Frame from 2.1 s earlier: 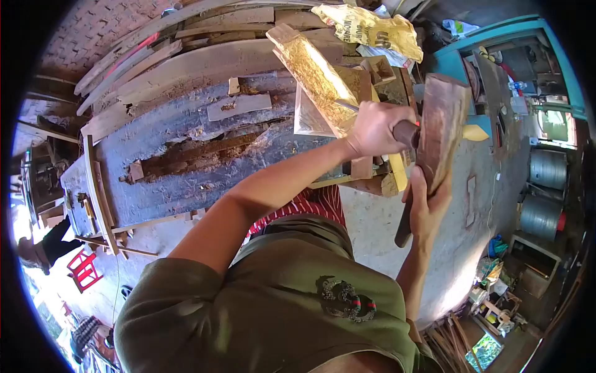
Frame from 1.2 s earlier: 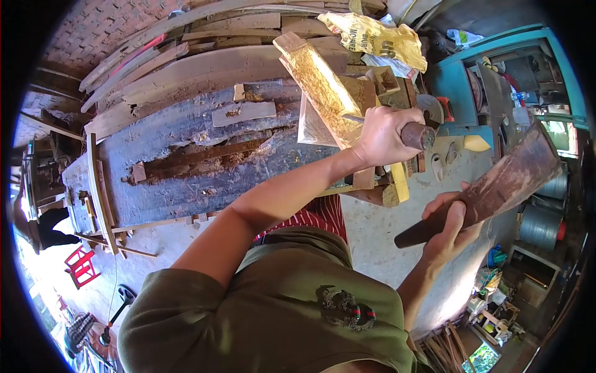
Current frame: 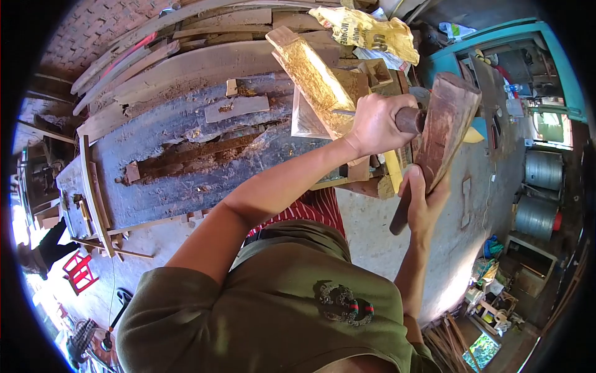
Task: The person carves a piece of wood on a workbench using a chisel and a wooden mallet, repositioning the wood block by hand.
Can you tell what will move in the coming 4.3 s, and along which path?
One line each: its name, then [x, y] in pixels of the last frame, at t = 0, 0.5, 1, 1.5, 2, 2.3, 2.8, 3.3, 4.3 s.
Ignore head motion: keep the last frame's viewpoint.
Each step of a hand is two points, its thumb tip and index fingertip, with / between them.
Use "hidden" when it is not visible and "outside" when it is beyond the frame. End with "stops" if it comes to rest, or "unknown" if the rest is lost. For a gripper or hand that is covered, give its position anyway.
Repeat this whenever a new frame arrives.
chisel with dark wooden handle: [402, 118] [397, 131] [407, 123] [399, 127] [391, 106] [391, 113] [398, 124] [392, 121] [383, 131]
dark wooden mallet: [437, 145] [464, 175] [446, 164] [434, 143] [450, 154] [444, 153] [478, 169] [430, 139] [431, 156]
left hand: [418, 128]/[412, 116] [407, 141]/[403, 128] [418, 128]/[412, 113] [409, 134]/[408, 120] [407, 110]/[401, 101] [408, 113]/[401, 105] [413, 130]/[408, 119] [409, 129]/[404, 116] [399, 137]/[396, 124]
right hand: [418, 168]/[423, 152] [436, 187]/[451, 164] [427, 174]/[430, 168] [417, 168]/[436, 148] [428, 169]/[431, 160] [425, 166]/[426, 162] [453, 171]/[455, 152] [413, 160]/[421, 145] [415, 181]/[422, 162]

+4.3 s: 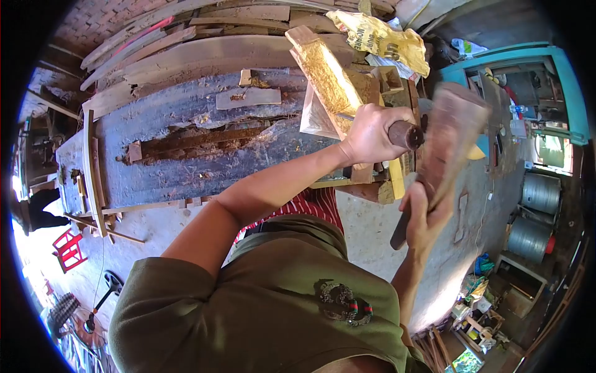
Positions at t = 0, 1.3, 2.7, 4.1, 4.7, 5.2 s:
chisel with dark wooden handle: [396, 131] [399, 147] [402, 127] [407, 156] [409, 135] [406, 148]
dark wooden mallet: [441, 159] [470, 189] [457, 165] [440, 165] [446, 171] [446, 173]
left hand: [411, 140]/[409, 127] [410, 156]/[409, 144] [416, 136]/[411, 124] [414, 165]/[416, 151] [421, 139]/[415, 126] [416, 158]/[416, 144]
right hand: [424, 181]/[431, 164] [429, 209]/[442, 185] [434, 181]/[444, 162] [418, 183]/[431, 170] [425, 182]/[429, 174] [423, 192]/[440, 175]

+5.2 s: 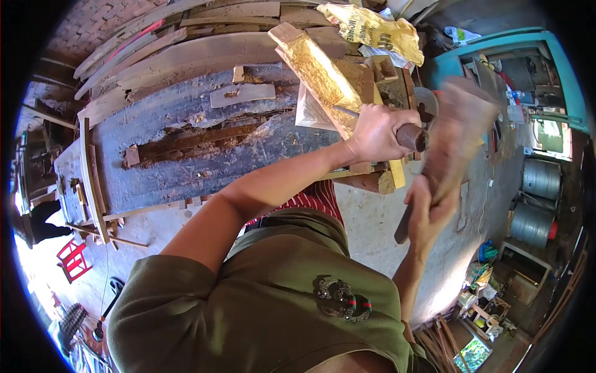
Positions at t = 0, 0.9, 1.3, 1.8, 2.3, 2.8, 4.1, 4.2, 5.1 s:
chisel with dark wooden handle: [403, 134] [397, 129] [400, 131] [401, 101] [408, 143] [414, 117] [386, 53] [396, 76] [410, 91]
dark wooden mallet: [445, 157] [483, 188] [446, 152] [439, 157] [451, 164] [451, 155] [446, 150] [444, 149] [447, 142]
left hand: [414, 143]/[413, 130] [411, 132]/[408, 122] [412, 136]/[412, 125] [415, 109]/[411, 100] [418, 149]/[416, 138] [424, 128]/[423, 113] [407, 63]/[400, 59] [417, 82]/[409, 75] [426, 102]/[423, 88]
right hand: [423, 178]/[439, 160] [457, 194]/[461, 172] [423, 174]/[434, 156] [416, 174]/[426, 161] [430, 178]/[433, 165] [424, 172]/[432, 163] [425, 162]/[431, 152] [426, 163]/[431, 153] [423, 158]/[436, 146]

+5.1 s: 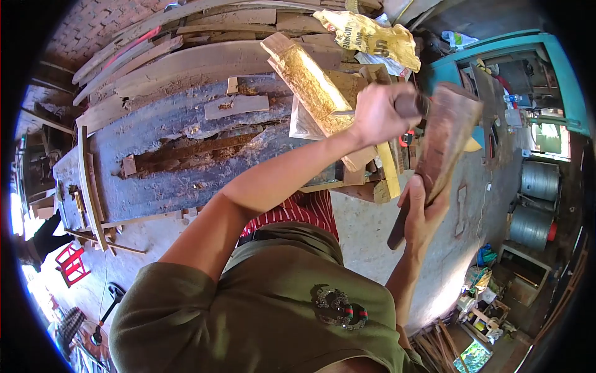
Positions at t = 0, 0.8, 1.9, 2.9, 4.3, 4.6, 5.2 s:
chisel with dark wooden handle: [401, 105] [407, 137] [397, 133] [382, 51] [261, 45] [236, 97] [270, 136]
dark wooden mallet: [439, 159] [481, 188] [443, 158] [444, 167] [375, 153] [403, 111] [398, 181]
left hand: [418, 116]/[416, 102] [418, 149]/[417, 133] [409, 141]/[406, 129] [408, 62]/[400, 52] [283, 51]/[274, 44] [261, 93]/[249, 89] [286, 144]/[276, 139]
right hand: [414, 175]/[428, 161] [458, 195]/[460, 174] [424, 180]/[427, 170] [420, 185]/[427, 172] [370, 162]/[376, 159] [396, 113]/[400, 117] [385, 188]/[392, 190]

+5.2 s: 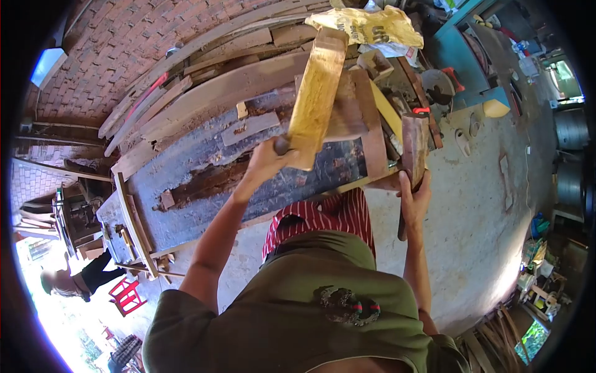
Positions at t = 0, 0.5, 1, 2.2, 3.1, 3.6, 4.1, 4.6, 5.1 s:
chisel with dark wooden handle: [278, 148] [262, 100] [354, 137] [381, 130] [371, 137] [348, 103] [371, 142] [370, 110] [374, 120]
dark wooden mallet: [413, 163] [415, 178] [426, 188] [430, 180] [406, 155] [424, 165] [440, 169] [417, 150] [443, 153]
left hand: [294, 152]/[286, 150] [306, 100]/[289, 103] [377, 134]/[367, 132] [398, 138]/[392, 122] [390, 149]/[385, 129] [369, 111]/[364, 97] [385, 147]/[380, 133] [388, 113]/[376, 104] [388, 124]/[381, 112]
right hand: [401, 173]/[411, 174] [403, 190]/[414, 187] [410, 197]/[418, 196] [403, 201]/[413, 182] [381, 188]/[401, 171] [400, 187]/[412, 167] [385, 191]/[405, 172] [397, 174]/[409, 156] [409, 181]/[436, 146]

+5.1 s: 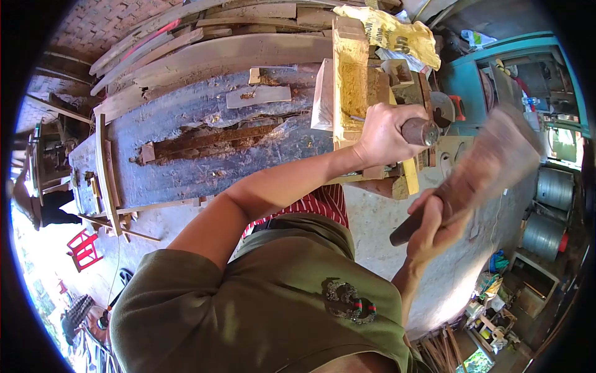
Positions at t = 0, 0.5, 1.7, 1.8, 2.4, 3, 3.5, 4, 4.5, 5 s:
chisel with dark wooden handle: [410, 130] [408, 132] [411, 132] [411, 139] [412, 130] [407, 139] [405, 101] [411, 131] [414, 146] [410, 127]
dark wooden mallet: [470, 180] [446, 171] [463, 179] [486, 197] [452, 159] [443, 157] [456, 169] [487, 181] [455, 162] [452, 162]
left hand: [421, 138]/[420, 125] [423, 140]/[417, 129] [422, 141]/[421, 128] [423, 151]/[422, 137] [425, 142]/[422, 127] [423, 151]/[426, 136] [419, 120]/[421, 105] [427, 138]/[419, 131] [427, 151]/[426, 140] [422, 134]/[416, 123]
right hand: [437, 195]/[464, 172] [425, 187]/[438, 178] [429, 189]/[442, 175] [446, 203]/[461, 184] [421, 180]/[435, 170] [419, 185]/[434, 173] [435, 185]/[438, 178] [463, 199]/[462, 186] [429, 185]/[442, 176] [429, 182]/[439, 169]

